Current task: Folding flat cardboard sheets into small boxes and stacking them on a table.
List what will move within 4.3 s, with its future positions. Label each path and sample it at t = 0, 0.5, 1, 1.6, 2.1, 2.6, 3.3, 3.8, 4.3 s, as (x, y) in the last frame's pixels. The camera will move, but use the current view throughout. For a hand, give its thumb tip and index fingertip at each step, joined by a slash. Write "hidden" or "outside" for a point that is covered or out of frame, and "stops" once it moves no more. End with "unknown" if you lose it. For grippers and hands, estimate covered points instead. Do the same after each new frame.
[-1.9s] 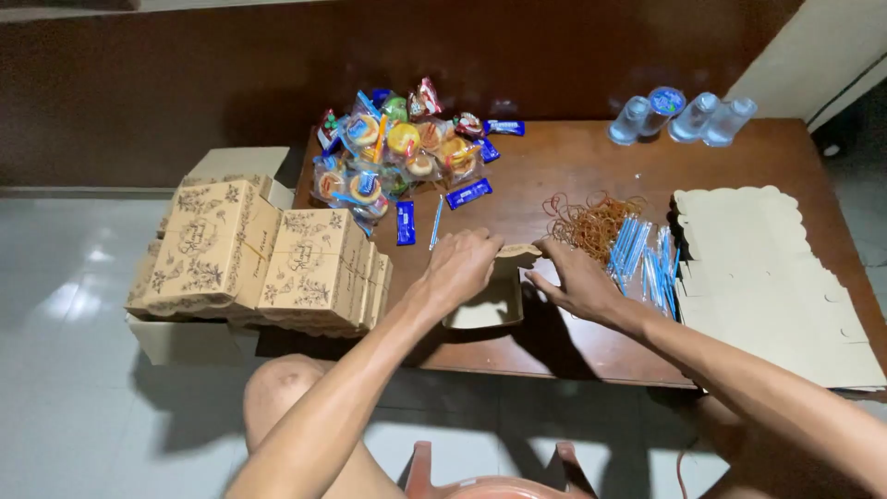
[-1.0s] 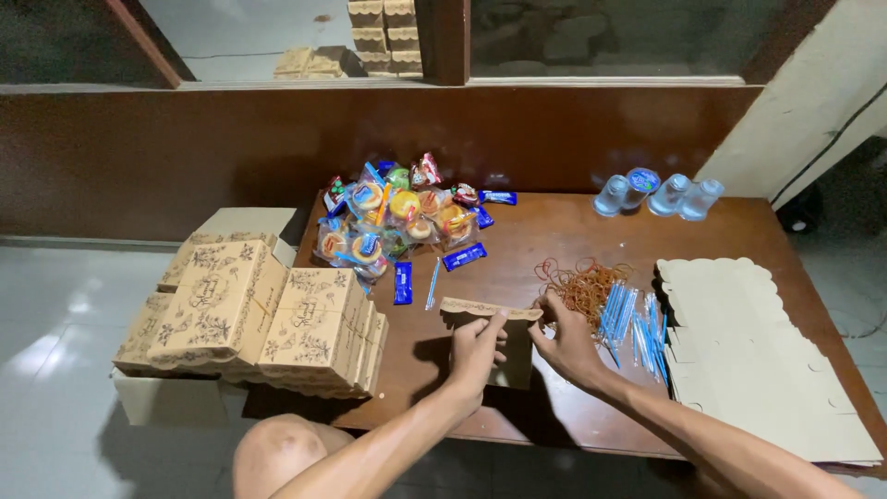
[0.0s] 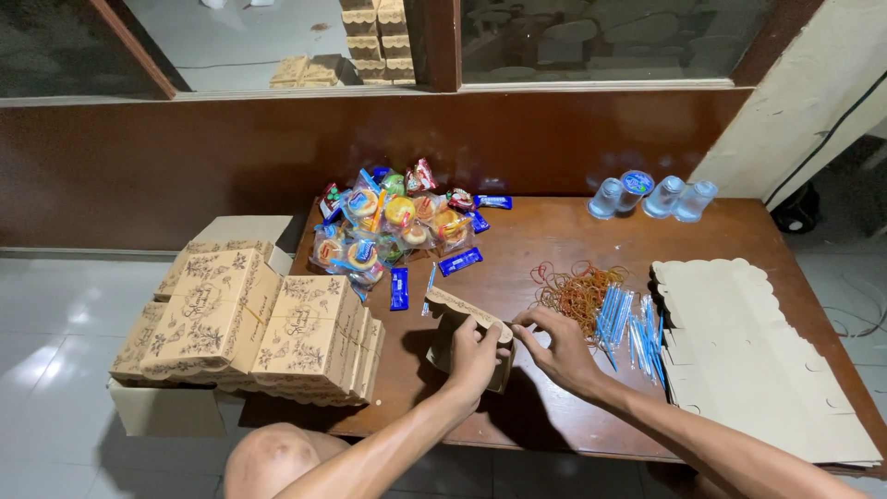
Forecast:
small brown cardboard box: (470, 342) (471, 340) (477, 327) (484, 331) stops
left hand: (499, 327)/(499, 328) (508, 327)/(504, 326) (507, 318)/(505, 312) (509, 323)/(511, 314) stops
right hand: (514, 328)/(512, 330) (517, 322)/(521, 321) (520, 318)/(531, 307) stops

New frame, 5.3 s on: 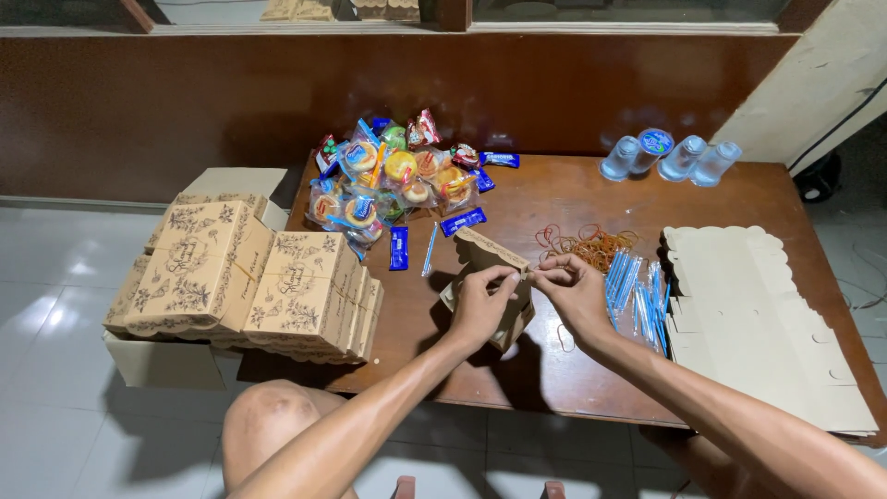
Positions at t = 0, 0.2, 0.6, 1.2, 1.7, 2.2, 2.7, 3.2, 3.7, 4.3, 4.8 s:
small brown cardboard box: (486, 288) (483, 288) (483, 287) (488, 288) (489, 290) (489, 290) (487, 292) (487, 297) (487, 308) (511, 311) (500, 319)
left hand: (516, 276)/(523, 273) (517, 274)/(525, 274) (518, 276)/(521, 271) (515, 282)/(517, 277) (518, 285)/(520, 283) (518, 286)/(517, 285) (520, 288)/(527, 289) (518, 299)/(522, 300) (527, 304)/(524, 307) (510, 358)/(510, 354) (495, 362)/(505, 360)
right hand: (526, 276)/(538, 265) (524, 278)/(540, 268) (521, 278)/(531, 267) (526, 285)/(528, 267) (518, 296)/(528, 273) (522, 299)/(529, 274) (525, 302)/(525, 276) (518, 306)/(522, 290) (532, 304)/(534, 294) (547, 279)/(543, 268) (523, 298)/(515, 276)

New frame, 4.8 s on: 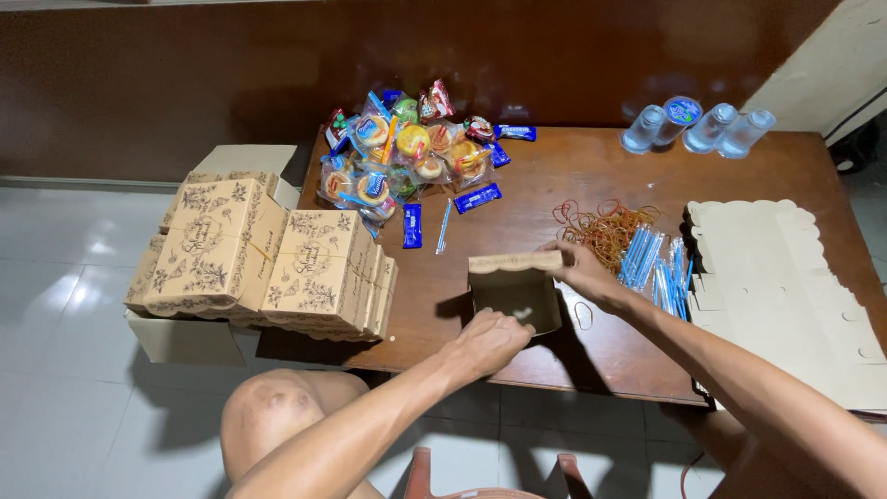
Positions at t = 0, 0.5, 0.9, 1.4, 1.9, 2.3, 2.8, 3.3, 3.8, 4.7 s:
sealed water cup with blue lid: (676, 119) (676, 119) (676, 119) (676, 119) (676, 119) (676, 119) (676, 119) (676, 119) (679, 116) (655, 169)
left hand: (511, 339)/(522, 338) (503, 356)/(513, 354) (498, 363)/(507, 360) (496, 361)/(505, 359) (503, 355)/(512, 353) (533, 370)/(524, 336) (494, 350)/(480, 325) (506, 359)/(499, 330) (507, 361)/(504, 325) (481, 356)/(472, 333)
right hand: (541, 276)/(532, 253) (550, 259)/(549, 280) (545, 284)/(550, 233) (524, 304)/(519, 288) (517, 302)/(517, 276) (542, 257)/(542, 232) (668, 194)/(695, 186) (652, 159)/(671, 131) (655, 166)/(676, 126) (650, 193)/(657, 181)

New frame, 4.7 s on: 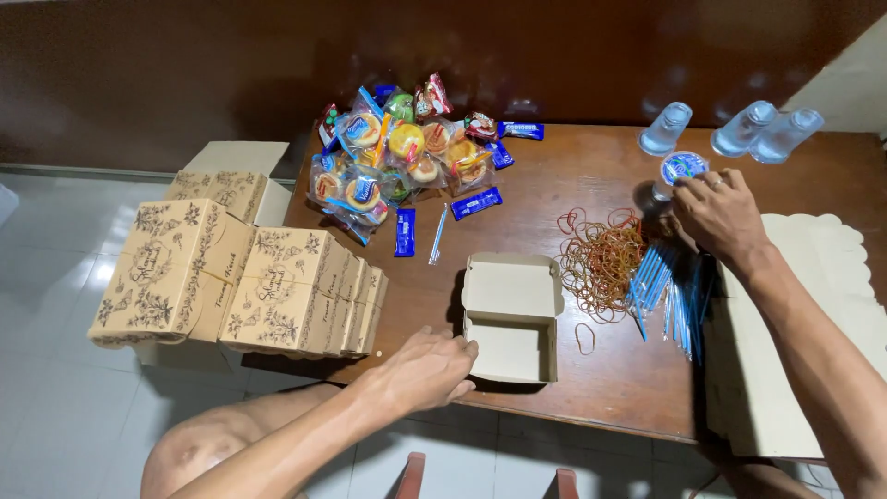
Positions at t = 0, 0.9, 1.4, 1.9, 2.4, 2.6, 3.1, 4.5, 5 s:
sealed water cup with blue lid: (678, 177) (666, 180) (597, 197) (564, 409) (653, 389) (669, 416) (573, 418) (510, 358) (514, 351)
left hand: (469, 385)/(460, 359) (459, 360)/(446, 340) (453, 351)/(445, 335) (479, 393)/(462, 361) outside/(485, 450) outside outside/(526, 495) (503, 486)/(500, 464) (502, 484)/(495, 463)
right hand: (671, 204)/(680, 191) (663, 207)/(662, 155) (602, 226)/(610, 177) (570, 455)/(587, 383) (664, 437)/(715, 397) (686, 460)/(719, 431) (579, 451)/(609, 420) (513, 381)/(529, 341) (515, 374)/(541, 359)

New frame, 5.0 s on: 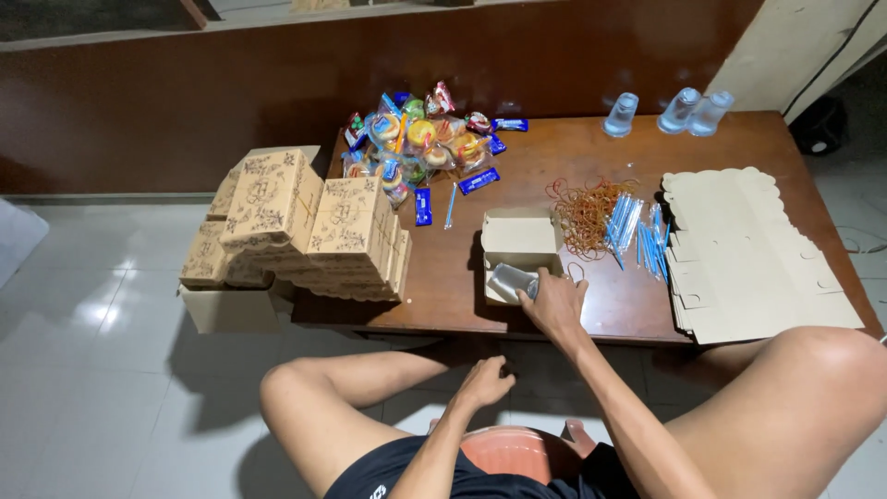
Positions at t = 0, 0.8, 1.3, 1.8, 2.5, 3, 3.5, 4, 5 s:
left hand: (516, 379)/(509, 371) (515, 378)/(503, 385) (515, 380)/(506, 384) (520, 378)/(511, 384) (522, 377)/(514, 373) (477, 271)/(483, 282) (471, 171)/(473, 179) (422, 181)/(423, 184) (413, 173)/(418, 186)
right hand: (519, 294)/(539, 282) (509, 316)/(517, 302) (511, 313)/(520, 295) (506, 314)/(525, 287) (515, 305)/(539, 292) (588, 276)/(593, 268) (568, 273)/(585, 264) stops

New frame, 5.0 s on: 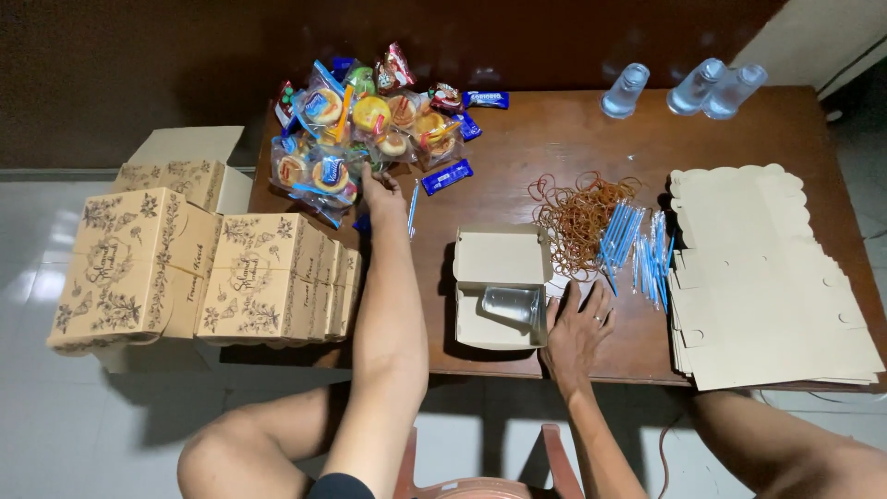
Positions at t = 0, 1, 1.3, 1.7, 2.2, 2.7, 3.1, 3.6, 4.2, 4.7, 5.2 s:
green snack in clear wrapper: (360, 159) (364, 164) (388, 157) (456, 278) (477, 328) (477, 323) (476, 321) (475, 319) (475, 319) (475, 319) hidden
blue wrapped wafer bar: (446, 176) (446, 176) (446, 176) (446, 176) (446, 176) (446, 176) (446, 176) (446, 176) (454, 175) (452, 191) (510, 312)
left hand: (365, 163)/(373, 179) (363, 168)/(365, 165) (386, 176)/(387, 172) (448, 297)/(451, 299) (471, 346)/(473, 347) (469, 327)/(469, 327) (468, 321)/(467, 320) (425, 243)/(424, 253) (458, 193)/(438, 163) (448, 210)/(437, 206) (493, 336)/(496, 312)

